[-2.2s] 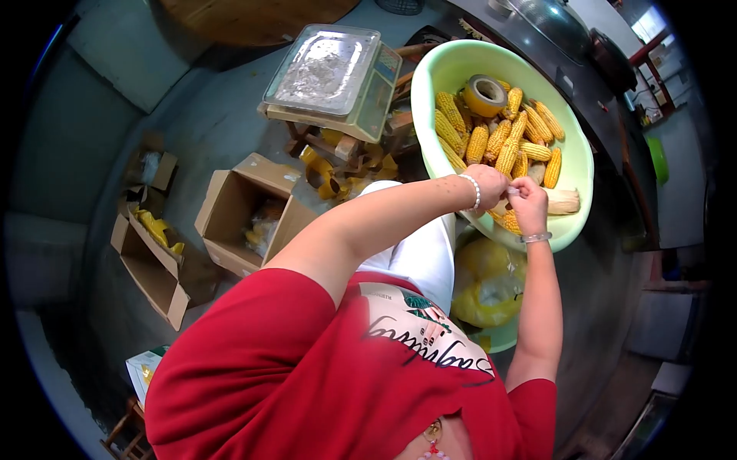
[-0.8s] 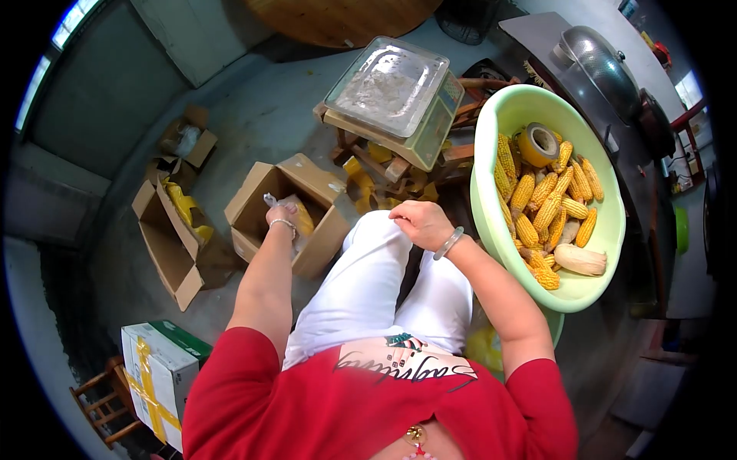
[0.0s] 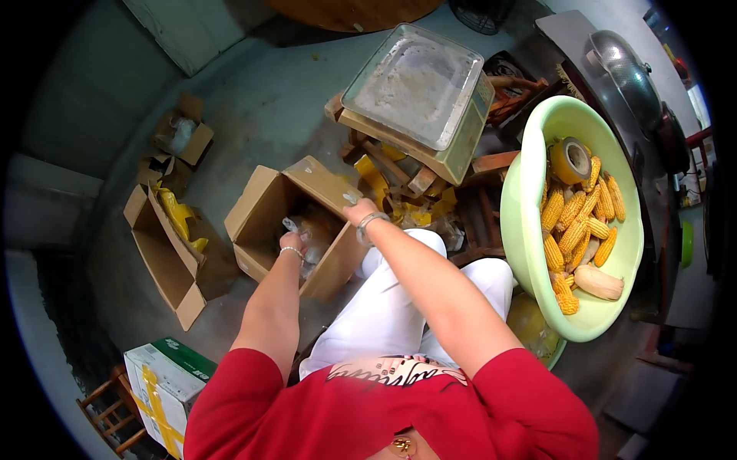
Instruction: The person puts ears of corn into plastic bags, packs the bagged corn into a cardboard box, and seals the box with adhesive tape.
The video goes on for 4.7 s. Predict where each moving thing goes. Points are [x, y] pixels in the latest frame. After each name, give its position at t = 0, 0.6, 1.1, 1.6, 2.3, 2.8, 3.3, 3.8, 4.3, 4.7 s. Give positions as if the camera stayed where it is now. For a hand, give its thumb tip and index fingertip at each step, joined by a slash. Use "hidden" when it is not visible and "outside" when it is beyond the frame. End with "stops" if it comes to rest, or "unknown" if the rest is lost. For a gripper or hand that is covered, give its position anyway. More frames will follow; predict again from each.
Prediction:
left hand: [298, 232]/[300, 230] [299, 234]/[297, 233] [295, 242]/[290, 238] [301, 246]/[294, 240] [278, 232]/[284, 235] [288, 250]/[285, 244] [226, 222]/[216, 227] [229, 224]/[222, 217] [257, 252]/[259, 235] [264, 263]/[264, 243]
right hand: [343, 208]/[352, 207] [347, 193]/[350, 192] [350, 193]/[350, 203] [343, 233]/[349, 218] [332, 232]/[328, 219] [323, 262]/[312, 260] [327, 262]/[318, 262] [323, 259]/[308, 258] [326, 261]/[307, 255] [325, 249]/[313, 243]

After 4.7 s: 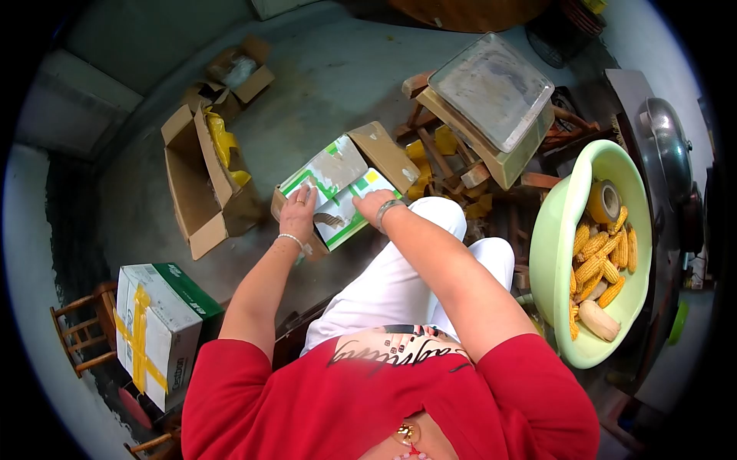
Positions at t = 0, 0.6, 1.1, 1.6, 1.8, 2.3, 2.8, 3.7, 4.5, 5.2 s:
green and white cardboard box: [341, 191] [334, 187] [338, 185] [339, 187] [339, 186] [338, 185] [329, 189] stops
long strip of yellow tape: hidden hidden hidden hidden hidden [406, 118] [379, 134] [338, 182] [368, 167] [361, 170]
left hand: [306, 209]/[314, 189] [307, 214]/[313, 192] [329, 209]/[327, 188] [331, 210]/[327, 190] [331, 210]/[327, 191] [330, 211]/[328, 192] [329, 211]/[326, 192] [327, 209]/[304, 189] [357, 186]/[351, 158] [336, 188]/[325, 171]
right hand: [372, 212]/[361, 203] [361, 202]/[340, 187] [362, 203]/[344, 189] [400, 172]/[412, 168] [394, 170]/[403, 171] [395, 157]/[402, 157] [374, 180]/[374, 166] [373, 205]/[364, 194] [357, 177]/[362, 169] [369, 171]/[372, 162]

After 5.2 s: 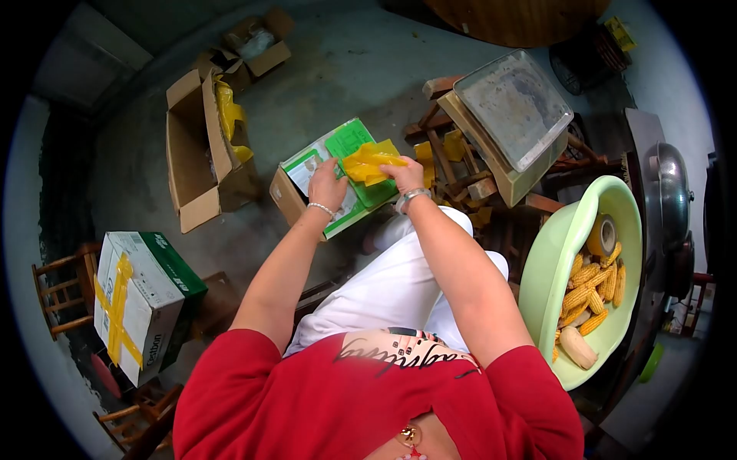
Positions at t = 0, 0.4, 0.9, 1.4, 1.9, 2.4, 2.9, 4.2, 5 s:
long strip of yellow tape: [370, 163] [369, 164] [407, 144] [501, 109] [597, 206] stops
left hand: [342, 178]/[334, 159] [354, 185]/[349, 180] [353, 185]/[349, 186] [352, 185]/[349, 185] [353, 185]/[351, 186] [352, 185]/[350, 186] [353, 185]/[348, 184] [283, 231]/[281, 224] [307, 191]/[304, 188]
right hand: [380, 167]/[384, 159] [388, 165]/[391, 161] [434, 132]/[437, 130] [549, 118]/[551, 114] [607, 264]/[610, 243] [601, 294]/[599, 283] [409, 184]/[400, 173] [390, 191]/[375, 172] [372, 203]/[356, 183]

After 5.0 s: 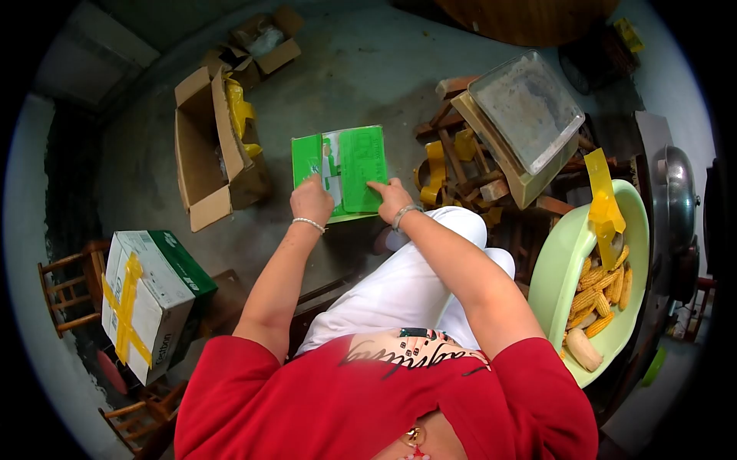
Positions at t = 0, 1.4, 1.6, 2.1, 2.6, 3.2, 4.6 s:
green and white cardboard box: [339, 175] [338, 177] [340, 179] [342, 176] [346, 181] [347, 179] [359, 184]
left hand: [321, 191]/[318, 188] [322, 193]/[294, 172] [328, 197]/[295, 179] [340, 201]/[303, 189] [348, 205]/[367, 185] [350, 204]/[365, 186] [360, 203]/[361, 192]
right hand: [386, 203]/[370, 183] [382, 201]/[370, 185] [386, 202]/[375, 187] [387, 195]/[378, 177] [394, 200]/[382, 182] [381, 198]/[376, 190] [611, 207]/[609, 210]

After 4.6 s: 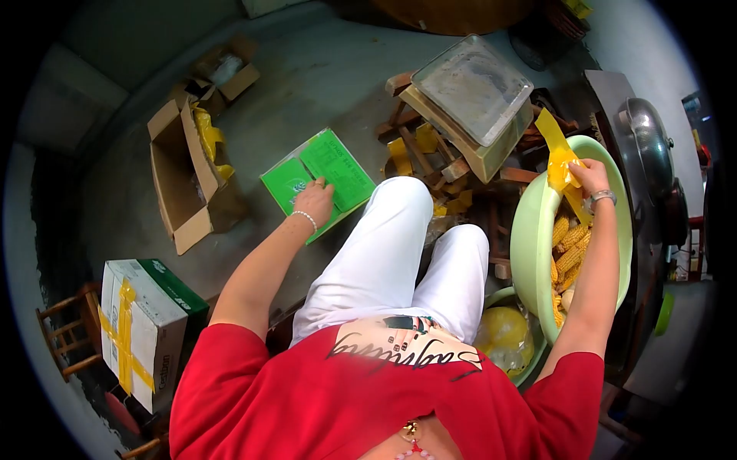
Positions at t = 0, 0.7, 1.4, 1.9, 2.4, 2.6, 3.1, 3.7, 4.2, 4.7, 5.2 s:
long strip of yellow tape: [562, 164] [566, 165] [565, 163] [564, 204] [577, 181] [564, 186] [561, 193] [549, 191] [554, 180] [521, 199] [511, 187]
left hand: [327, 202]/[327, 192] [326, 200]/[328, 190] [326, 200]/[328, 189] [327, 198]/[328, 187] [327, 190]/[326, 182] [378, 174]/[381, 149] [535, 162]/[534, 159] [496, 165]/[503, 164] [502, 129]/[502, 120] [483, 152]/[481, 158] [489, 158]/[485, 161]
right hand: [571, 160]/[571, 164] [587, 137]/[587, 151] [576, 131]/[575, 128] [578, 231]/[580, 231] [601, 193]/[601, 175] [584, 183]/[581, 168] [589, 180]/[591, 161] [569, 200]/[569, 196] [584, 200]/[578, 192] [577, 187]/[583, 172] [541, 193]/[545, 196]

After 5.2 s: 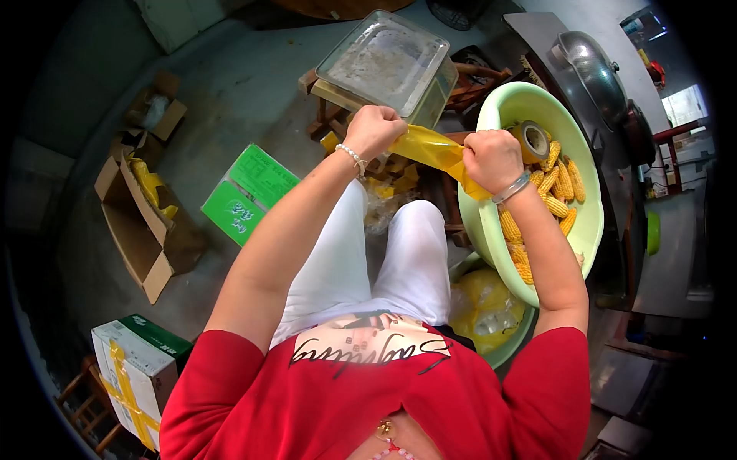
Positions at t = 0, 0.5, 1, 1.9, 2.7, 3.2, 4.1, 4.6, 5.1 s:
long strip of yellow tape: [435, 151] [432, 145] [369, 102] [353, 163] [353, 155] [337, 149] [347, 160] [338, 129] [337, 134]
short scrap of yellow tape: hidden hidden [554, 162] hidden hidden [527, 148] [509, 169] stops
left hand: [401, 128]/[400, 132] [393, 125]/[393, 128] [303, 108]/[306, 110] [316, 120]/[318, 121] [324, 115]/[327, 116] [314, 107]/[317, 109] [346, 113]/[349, 117] [320, 77]/[324, 84] [251, 114]/[251, 116]
right hand: [469, 148]/[474, 150] [484, 154]/[484, 155] [576, 166]/[576, 162] [520, 196]/[505, 184] [488, 176]/[485, 165] [530, 149]/[544, 128] [421, 190]/[430, 141] [354, 174]/[358, 158] [436, 156]/[430, 151]

